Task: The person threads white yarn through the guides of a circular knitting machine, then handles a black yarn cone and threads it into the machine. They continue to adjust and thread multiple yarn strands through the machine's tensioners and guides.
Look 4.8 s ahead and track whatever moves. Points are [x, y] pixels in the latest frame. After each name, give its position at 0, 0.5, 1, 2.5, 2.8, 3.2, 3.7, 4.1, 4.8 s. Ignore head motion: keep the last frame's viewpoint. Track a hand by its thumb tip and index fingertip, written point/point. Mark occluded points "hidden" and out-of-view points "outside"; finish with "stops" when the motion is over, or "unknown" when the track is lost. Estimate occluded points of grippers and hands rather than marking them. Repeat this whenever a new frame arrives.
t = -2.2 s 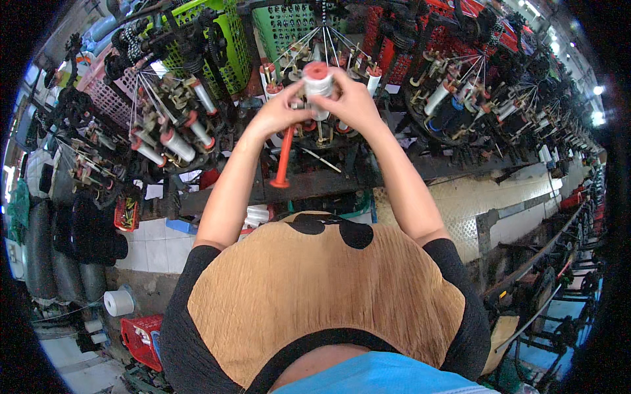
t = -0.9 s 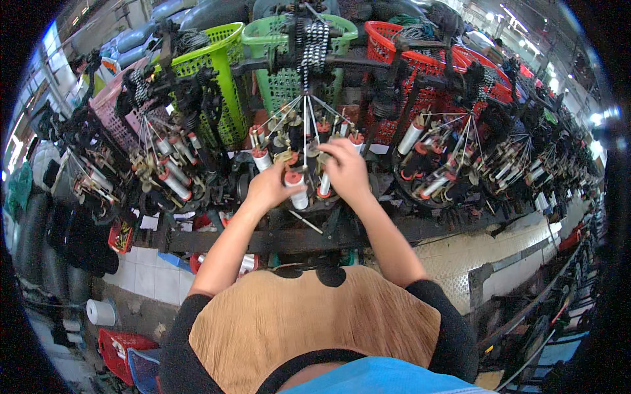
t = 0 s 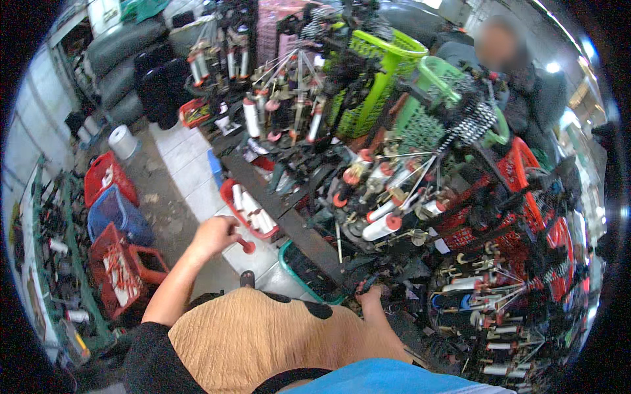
left hand: [238, 235]/[238, 225] [120, 274]/[111, 263] [228, 275]/[239, 256] outside outside [507, 384]/[507, 381] [516, 384]/[517, 378] [523, 381]/[522, 379] outside
right hand: [376, 282]/[367, 279] [368, 296]/[362, 296] [347, 356]/[351, 350] unknown

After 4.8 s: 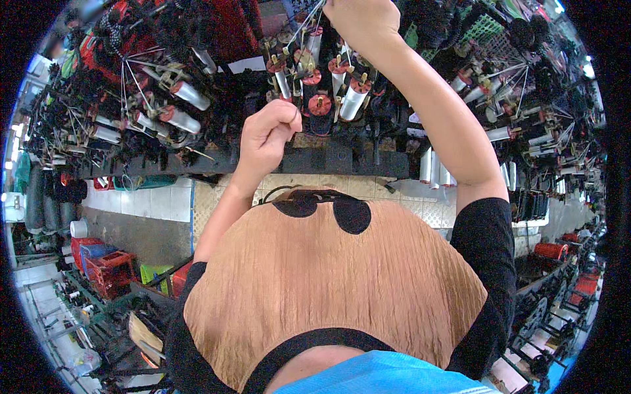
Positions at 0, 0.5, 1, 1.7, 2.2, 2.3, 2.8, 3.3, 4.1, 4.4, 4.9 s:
black yarn bobbin with red ends: [319, 112] [324, 112] [265, 102] [227, 203] [225, 229] [228, 233] [220, 234] [214, 244] [211, 249] [208, 246] [209, 241]
small black thread snips: hidden [377, 21] [400, 89] [273, 172] [262, 219] [273, 221] [486, 264] [484, 275] [465, 284] [456, 288] [379, 276]
left hand: [293, 125]/[300, 126] [329, 126]/[312, 103] [252, 93]/[257, 76] [225, 204]/[232, 169] [233, 238]/[216, 196] [236, 242]/[218, 200] [227, 249]/[227, 211] [221, 263]/[227, 217] [212, 273]/[228, 223] [211, 267]/[224, 219] [210, 262]/[224, 212]
right hand: [339, 3]/[343, 3] [361, 20]/[371, 20] [384, 82]/[369, 82] [250, 187]/[254, 180] [241, 211]/[244, 204] [253, 210]/[254, 207] [502, 242]/[505, 226] [491, 238]/[485, 230] [304, 249]/[296, 246] [461, 262]/[471, 247] [480, 277]/[486, 265]

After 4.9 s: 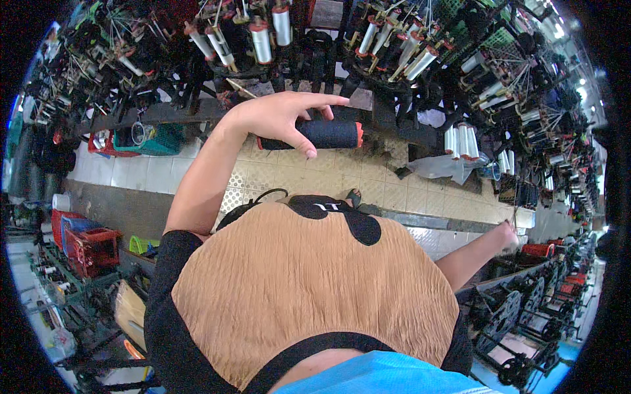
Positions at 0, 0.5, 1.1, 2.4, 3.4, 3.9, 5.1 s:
black yarn bobbin with red ends: [314, 135] [311, 90] [289, 72] [347, 116] [422, 119] [472, 135] [483, 119]
small black thread snips: [458, 187] [387, 163] [485, 215] [371, 173] [412, 176] hidden [472, 180]
left hand: [312, 157]/[346, 102] [314, 71]/[319, 64] [266, 66]/[265, 55] [326, 105]/[320, 87] [410, 105]/[405, 89] [468, 122]/[462, 105] [479, 105]/[475, 89]
right hand: [519, 198]/[520, 188] [397, 143]/[388, 141] [495, 201]/[494, 192] [399, 172]/[395, 165] [487, 207]/[484, 200] [493, 192]/[487, 185] [485, 185]/[478, 183]

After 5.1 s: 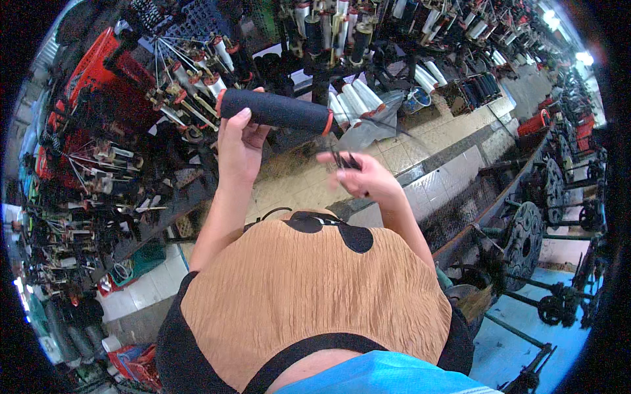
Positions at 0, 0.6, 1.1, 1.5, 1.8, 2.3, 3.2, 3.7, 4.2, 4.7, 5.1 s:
black yarn bobbin with red ends: [275, 111] [259, 120] [261, 129] [245, 126] [217, 116] [261, 93] [289, 71] [302, 72] [300, 76] [318, 111] [347, 122]
small black thread snips: [347, 164] [342, 156] [367, 147] [391, 139] [468, 172] [391, 122] hidden hidden hidden [410, 87] [411, 80]
left hand: [245, 112]/[241, 91] [229, 121]/[228, 100] [231, 128]/[228, 104] [214, 129]/[213, 110] [191, 122]/[192, 108] [236, 91]/[224, 76] [265, 68]/[254, 59] [278, 68]/[262, 55] [275, 74]/[262, 58] [328, 73]/[331, 66] [373, 89]/[369, 87]
right hand: [367, 158]/[360, 159] [365, 155]/[357, 146] [354, 142]/[345, 132] [376, 133]/[374, 134] [483, 156]/[480, 150] [378, 112]/[378, 110] [449, 123]/[443, 116] [372, 112]/[361, 114] [412, 90]/[406, 78] [392, 87]/[388, 90] [406, 79]/[405, 78]

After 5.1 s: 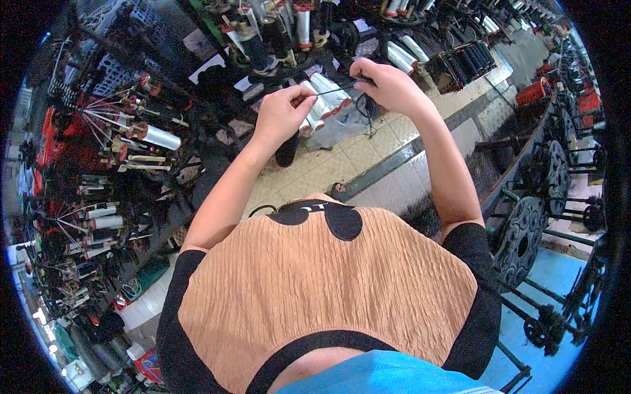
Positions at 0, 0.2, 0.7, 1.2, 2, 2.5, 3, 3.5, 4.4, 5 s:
black yarn bobbin with red ends: [287, 148] [303, 135] [322, 118] [325, 116] [299, 141] [202, 203] [177, 211] [170, 202] [173, 198] [165, 183]
small black thread snips: [365, 79] [363, 74] [368, 76] [374, 74] [337, 85] [204, 145] [186, 150] [170, 140] [160, 141] [183, 143]
left hand: [314, 101]/[311, 97] [331, 90]/[328, 87] [349, 79]/[345, 76] [354, 77]/[350, 75] [312, 92]/[307, 91] [188, 165]/[187, 162] [158, 182]/[156, 179] [169, 169]/[163, 165] [170, 163]/[163, 161] [170, 163]/[166, 159]
right hand: [356, 79]/[357, 76] [362, 80]/[366, 76] [369, 75]/[370, 76] [372, 67]/[368, 80] [317, 93]/[313, 85] [193, 146]/[202, 150] [174, 153]/[185, 154] [162, 150]/[164, 140] [153, 151]/[153, 143] [177, 150]/[179, 143]

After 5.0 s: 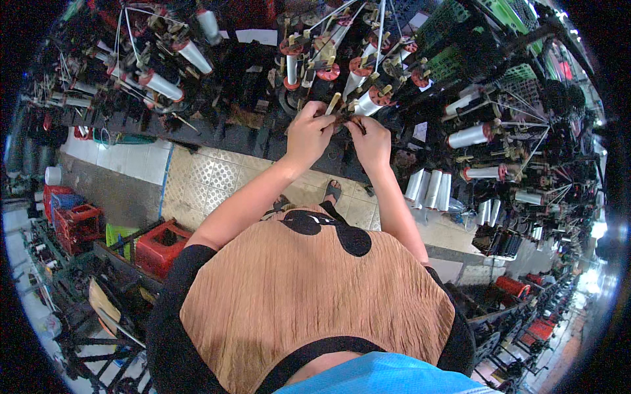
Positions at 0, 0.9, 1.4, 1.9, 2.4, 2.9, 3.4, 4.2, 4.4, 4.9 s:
black yarn bobbin with red ends: [296, 126] [272, 120] [343, 45] [325, 122] stops
small black thread snips: [360, 126] [395, 137] [373, 116] [372, 115] [363, 122] [364, 117] [374, 114] [407, 203] [405, 222] [373, 249]
left hand: [330, 124]/[333, 117] [266, 106]/[292, 97] [362, 95]/[353, 46] [345, 112]/[344, 101] [342, 101]/[343, 91] [341, 106]/[344, 92] [365, 87]/[361, 75] [283, 228]/[282, 211] [300, 265]/[297, 251] [292, 308]/[288, 302]
right hand: [349, 123]/[355, 119] [419, 116]/[416, 122] [357, 107]/[356, 103] [350, 115]/[357, 102] [348, 109]/[345, 105] [345, 105]/[342, 101] [352, 108]/[357, 90] [383, 197]/[392, 188] [390, 219]/[390, 211] [369, 252]/[366, 247]

